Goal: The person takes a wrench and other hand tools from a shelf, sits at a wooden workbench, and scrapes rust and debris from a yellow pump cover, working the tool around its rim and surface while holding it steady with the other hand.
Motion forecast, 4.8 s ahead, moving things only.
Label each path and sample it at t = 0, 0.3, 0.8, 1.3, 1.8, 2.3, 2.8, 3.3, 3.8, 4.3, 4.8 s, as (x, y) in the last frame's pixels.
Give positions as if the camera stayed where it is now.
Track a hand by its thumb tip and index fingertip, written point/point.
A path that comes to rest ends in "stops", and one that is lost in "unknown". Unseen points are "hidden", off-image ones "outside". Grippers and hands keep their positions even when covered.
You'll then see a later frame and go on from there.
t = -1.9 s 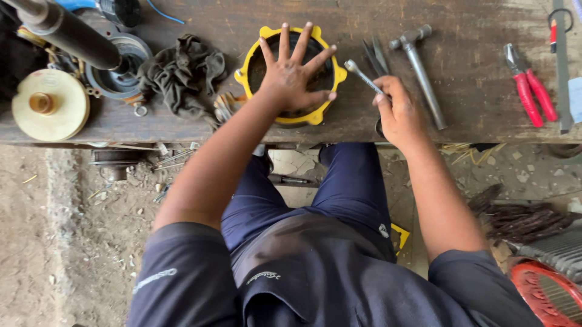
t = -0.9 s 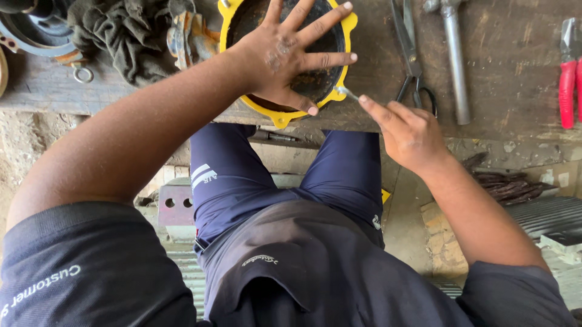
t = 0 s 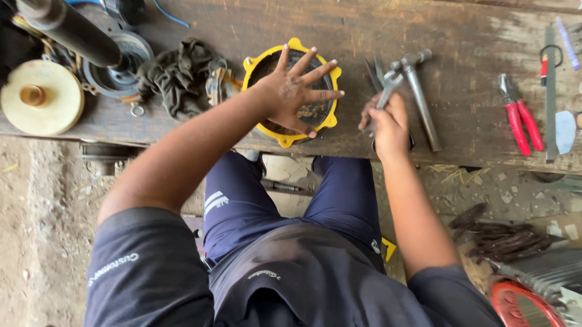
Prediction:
yellow pump cover: (290, 93) (286, 88) (285, 84) (282, 87) (282, 92) (282, 94) (283, 99) stops
silver open-end wrench: (383, 100) (354, 61) (350, 64) (351, 102) (346, 114) (344, 116) (375, 131) (353, 135) (355, 132) (349, 133) (348, 134)
left hand: (312, 138)/(342, 94) (304, 133)/(337, 70) (322, 119)/(332, 66) (324, 109)/(330, 100) (321, 120)/(325, 66) (324, 120)/(328, 74) (321, 128)/(335, 89) (325, 130)/(337, 92) (328, 128)/(334, 90) stops
right hand: (373, 107)/(374, 97) (337, 58)/(343, 59) (331, 54)/(333, 57) (334, 91)/(338, 96) (330, 107)/(334, 107) (334, 112)/(334, 111) (374, 140)/(378, 120) (355, 144)/(355, 125) (358, 140)/(356, 123) (357, 143)/(351, 127) (356, 146)/(349, 129)

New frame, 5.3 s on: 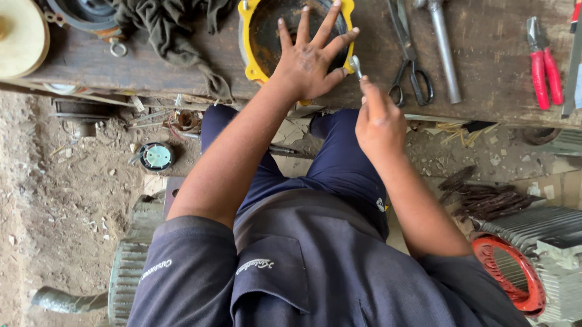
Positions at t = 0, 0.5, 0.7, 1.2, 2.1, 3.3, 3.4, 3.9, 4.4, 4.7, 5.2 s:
silver open-end wrench: (362, 81) (375, 77) (369, 77) (365, 79) (361, 81) (362, 78) (360, 82) (363, 91) (350, 97) stops
left hand: (343, 71)/(353, 29) (342, 70)/(353, 26) (342, 71)/(352, 27) (342, 72)/(352, 29) (338, 73)/(349, 29) (338, 71)/(348, 27) (337, 73)/(349, 29) (317, 93)/(344, 54) stops
right hand: (366, 99)/(363, 78) (380, 93)/(381, 73) (375, 94)/(372, 77) (375, 95)/(371, 80) (368, 98)/(367, 83) (365, 97)/(366, 82) (368, 98)/(368, 83) (372, 110)/(370, 94) (364, 112)/(359, 97) stops

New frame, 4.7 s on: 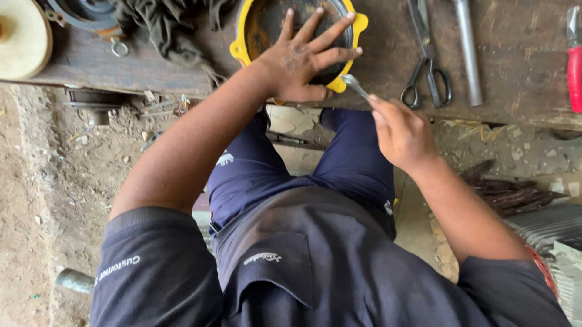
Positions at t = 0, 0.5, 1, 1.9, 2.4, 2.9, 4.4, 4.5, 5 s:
yellow pump cover: (297, 41) (297, 43) (297, 42) (300, 35) (300, 32) stops
silver open-end wrench: (365, 94) (362, 95) (359, 98) (381, 86) (372, 74) (378, 70) (374, 87) (367, 89) (372, 86)
left hand: (323, 95)/(357, 51) (324, 94)/(357, 52) (323, 94)/(356, 54) (342, 82)/(361, 30) (353, 68)/(362, 12) (354, 68)/(362, 11) (329, 87)/(360, 40) stops
right hand: (374, 112)/(369, 97) (372, 115)/(368, 100) (371, 114)/(366, 98) (385, 103)/(386, 85) (376, 93)/(379, 78) (380, 93)/(380, 78) (381, 106)/(382, 91) (378, 104)/(377, 91) (376, 106)/(375, 93)

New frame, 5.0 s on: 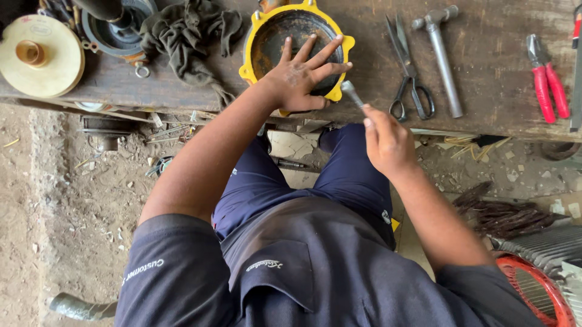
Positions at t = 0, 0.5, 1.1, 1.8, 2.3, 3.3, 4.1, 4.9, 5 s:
yellow pump cover: (296, 58) (296, 59) (296, 58) (299, 57) (301, 57) (298, 57) (295, 51) (285, 56) (284, 56)
silver open-end wrench: (360, 104) (351, 109) (358, 106) (371, 97) (361, 93) (399, 69) (358, 39) (347, 43) (345, 48)
left hand: (323, 106)/(349, 65) (322, 107)/(348, 66) (322, 106)/(348, 65) (334, 98)/(351, 53) (340, 94)/(352, 48) (332, 102)/(350, 54) (330, 94)/(344, 45) (334, 78)/(331, 30) (333, 83)/(331, 35)
right hand: (365, 121)/(363, 109) (361, 124)/(358, 110) (361, 124)/(360, 111) (376, 115)/(378, 99) (368, 113)/(369, 97) (397, 88)/(402, 69) (356, 42)/(352, 45) (344, 48)/(343, 52) (343, 54)/(342, 57)

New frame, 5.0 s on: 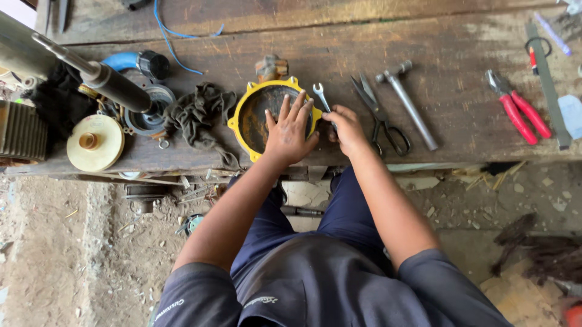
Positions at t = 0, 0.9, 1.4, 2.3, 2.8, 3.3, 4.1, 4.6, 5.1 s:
yellow pump cover: (273, 120) (279, 122) (281, 123) (287, 121) (282, 120) (280, 119) (280, 121) stops
silver open-end wrench: (326, 106) (340, 142) (337, 141) (343, 154) (347, 139) (339, 137) stops
left hand: (317, 136)/(310, 99) (316, 144)/(321, 112) (319, 144)/(324, 113) (321, 154)/(330, 121) (320, 144)/(324, 110) (318, 137)/(323, 109) (318, 141)/(323, 110) stops
right hand: (325, 111)/(324, 114) (349, 150)/(342, 136) (347, 153)/(341, 141) (348, 162)/(346, 151) (354, 149)/(351, 137) (347, 146)/(344, 134) (346, 150)/(339, 139) (347, 153)/(341, 142) (345, 157)/(340, 144)

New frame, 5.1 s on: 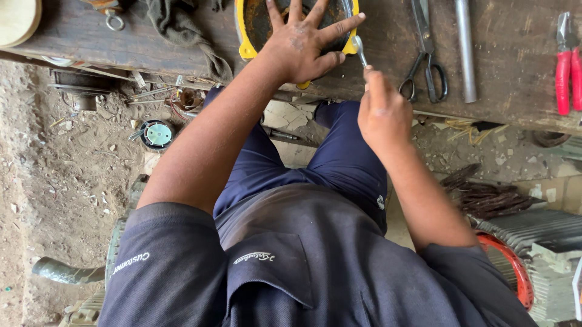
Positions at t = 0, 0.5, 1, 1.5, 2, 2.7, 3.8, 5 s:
yellow pump cover: (296, 22) (298, 18) (301, 11) (302, 10) (303, 12) (301, 15) stops
silver open-end wrench: (365, 64) (362, 62) (374, 54) (394, 62) (373, 65) (369, 62) (367, 60) (380, 44)
left hand: (340, 58)/(361, 16) (342, 56)/(361, 13) (345, 54)/(363, 10) (347, 53)/(364, 10) (346, 57)/(363, 13) (343, 57)/(362, 13) (342, 58)/(360, 14) (353, 39)/outside
right hand: (368, 88)/(367, 69) (364, 85)/(366, 69) (387, 72)/(377, 57) (385, 74)/(394, 58) (377, 80)/(378, 62) (377, 79)/(379, 63) (375, 79)/(376, 62) (379, 65)/(387, 46)

